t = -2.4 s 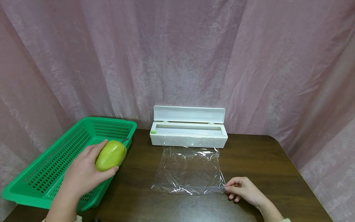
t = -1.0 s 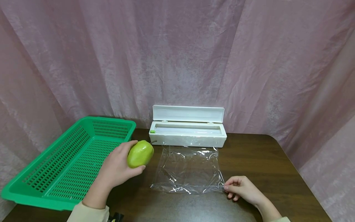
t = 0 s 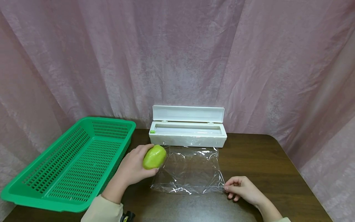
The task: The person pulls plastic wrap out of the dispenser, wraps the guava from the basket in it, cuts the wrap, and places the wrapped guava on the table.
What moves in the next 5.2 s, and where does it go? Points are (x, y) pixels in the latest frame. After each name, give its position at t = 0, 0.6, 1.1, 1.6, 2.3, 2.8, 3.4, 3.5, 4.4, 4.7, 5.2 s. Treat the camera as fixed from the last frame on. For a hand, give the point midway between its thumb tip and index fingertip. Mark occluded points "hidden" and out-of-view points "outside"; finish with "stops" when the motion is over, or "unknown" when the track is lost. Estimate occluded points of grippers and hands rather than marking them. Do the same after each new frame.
green guava: (154, 157) (161, 159) (167, 159) (173, 159) (182, 161) (188, 162) (194, 163) (194, 163) (193, 160) stops
clear plastic wrap sheet: (189, 171) (189, 171) (189, 171) (190, 172) (191, 173) (192, 175) (195, 176) (195, 176) (194, 176) stops
left hand: (154, 156) (160, 157) (167, 159) (172, 159) (181, 160) (187, 161) (193, 163) (193, 163) (190, 160) (188, 161) (182, 161)

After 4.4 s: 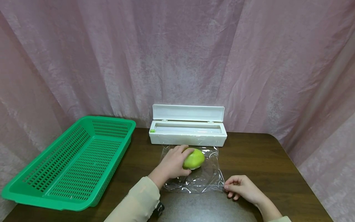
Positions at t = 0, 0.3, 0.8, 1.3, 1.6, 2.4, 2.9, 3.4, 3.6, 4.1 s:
left hand: (190, 160) (188, 160) (182, 160) (175, 163) (171, 171) (161, 180) (160, 185) (159, 182) (159, 179) (159, 172)
right hand: (222, 187) (222, 187) (222, 187) (222, 187) (222, 187) (222, 187) (222, 186) (223, 184) (226, 182) (229, 178)

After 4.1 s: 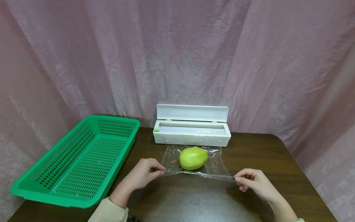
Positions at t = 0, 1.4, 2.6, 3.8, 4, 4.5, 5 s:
clear plastic wrap sheet: (195, 169) (194, 157) (194, 158) (190, 157) (190, 157) (193, 154) (192, 152)
left hand: (163, 171) (164, 150) (165, 152) (164, 148) (171, 148) (188, 157) (188, 155)
right hand: (233, 179) (225, 151) (222, 153) (191, 160) (191, 159) (191, 157) (191, 154)

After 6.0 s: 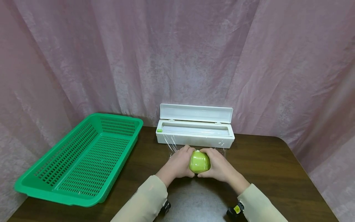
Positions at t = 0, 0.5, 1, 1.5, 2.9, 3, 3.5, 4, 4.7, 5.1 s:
green guava: (199, 162) (198, 165) (197, 169) (198, 171) (195, 164) (195, 164) (194, 163) (195, 162) (196, 158) (197, 158)
left hand: (193, 162) (193, 165) (192, 171) (193, 173) (191, 166) (191, 165) (192, 159) (193, 161) (191, 161) (191, 158)

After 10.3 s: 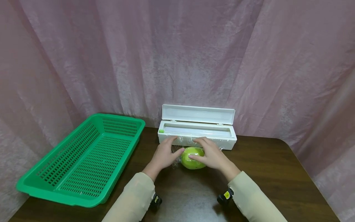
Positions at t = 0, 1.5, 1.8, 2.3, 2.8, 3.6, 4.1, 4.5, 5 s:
left hand: (179, 142) (164, 130) stops
right hand: (189, 147) (169, 137) (166, 137) (164, 132) (161, 131) (162, 132) (164, 132) stops

